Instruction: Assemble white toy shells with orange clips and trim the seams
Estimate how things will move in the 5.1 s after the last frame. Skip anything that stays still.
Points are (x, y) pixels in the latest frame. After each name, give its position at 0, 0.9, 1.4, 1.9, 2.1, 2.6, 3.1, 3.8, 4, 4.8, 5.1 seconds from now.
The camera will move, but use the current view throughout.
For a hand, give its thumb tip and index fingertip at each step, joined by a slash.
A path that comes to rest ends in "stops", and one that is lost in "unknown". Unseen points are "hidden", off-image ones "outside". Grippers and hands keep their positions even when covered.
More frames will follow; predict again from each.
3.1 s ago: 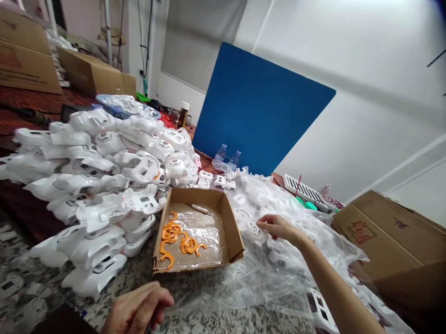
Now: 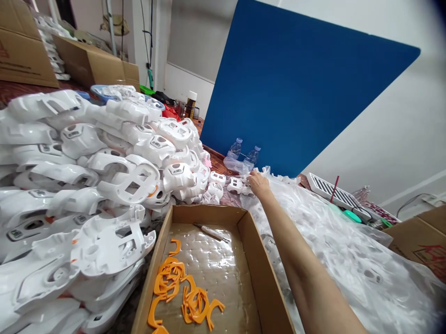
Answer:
white toy shell: hidden (311, 252) outside outside outside outside stops
right hand: (245, 182)/(246, 177) (338, 227)/(336, 245) outside outside outside unknown

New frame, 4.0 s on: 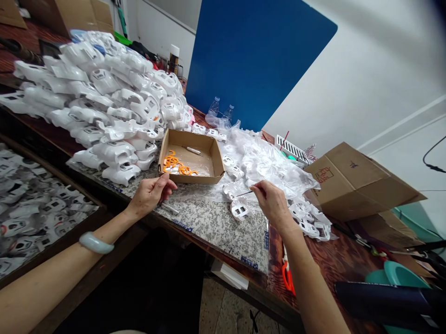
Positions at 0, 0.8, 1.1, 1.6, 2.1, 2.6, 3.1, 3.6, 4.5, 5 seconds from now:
white toy shell: (237, 206) (237, 206) (237, 206) (237, 206) (237, 206) (237, 206) (237, 206) (237, 206) (242, 208) (262, 204)
thin metal rod: (244, 194) (238, 195) (239, 196) (248, 191) (244, 193) (244, 193) (213, 215) (192, 220) (186, 217) (186, 217)
right hand: (252, 187)/(253, 192) (243, 189)/(244, 191) (245, 189)/(245, 191) (256, 183)/(256, 187) (251, 187)/(252, 189) (251, 187)/(250, 189) (230, 214)/(230, 213) (209, 227)/(208, 227) (238, 214)/(238, 212) (286, 210)/(275, 216)

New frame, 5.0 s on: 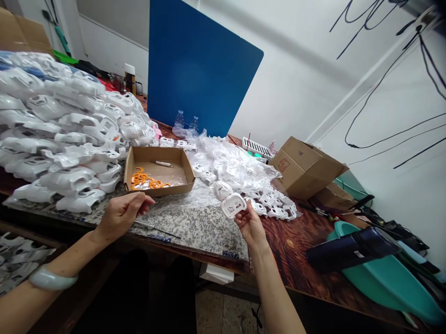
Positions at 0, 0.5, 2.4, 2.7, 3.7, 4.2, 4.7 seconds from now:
white toy shell: (231, 201) (228, 205) hidden (200, 238) (214, 218) stops
orange curved clip: hidden hidden (148, 188) (160, 168) (212, 220) (214, 224) (214, 224)
left hand: (145, 197)/(152, 205) (193, 207)/(201, 214) unknown
right hand: (249, 201)/(244, 209) (246, 205)/(237, 210) (146, 182)/(151, 186) (162, 167)/(166, 168) (214, 228)/(214, 224) (219, 237)/(213, 226) (218, 237)/(213, 226)

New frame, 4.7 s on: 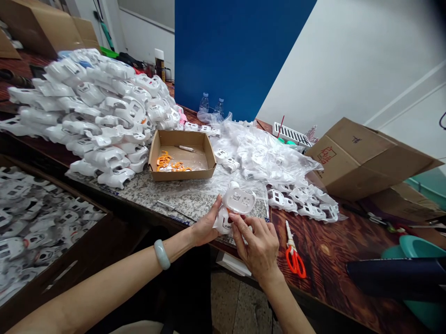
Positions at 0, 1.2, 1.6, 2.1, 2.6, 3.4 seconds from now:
white toy shell: (236, 208) (234, 225) (229, 230) (225, 237) (224, 235) (221, 245)
orange curved clip: (232, 213) (232, 232) (226, 238) (222, 242) (220, 241) (215, 247)
left hand: (219, 195)/(245, 210) (217, 202)/(246, 232) (211, 206)/(240, 238) (212, 208)/(237, 252) (210, 206)/(239, 239) (208, 213)/(232, 253)
right hand: (236, 227)/(231, 215) (239, 249)/(234, 237) (236, 255)/(231, 243) (233, 257)/(228, 246) (229, 260)/(223, 244) (226, 272)/(216, 252)

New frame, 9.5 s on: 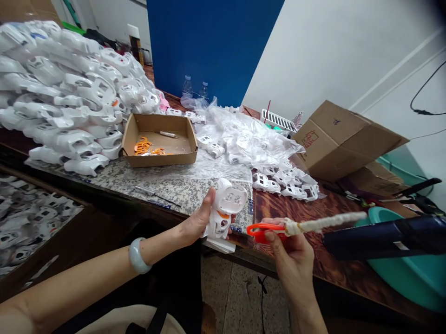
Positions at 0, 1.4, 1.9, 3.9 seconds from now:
orange curved clip: (224, 216) (215, 221) hidden hidden
red-handled scissors with wrapped blades: (293, 227) (218, 249) (216, 251) hidden
left hand: (213, 187)/(236, 216) (209, 193)/(220, 221) (209, 199)/(216, 228) unknown
right hand: (267, 233)/(269, 224) (235, 241)/(230, 237) (228, 236)/(224, 234) unknown

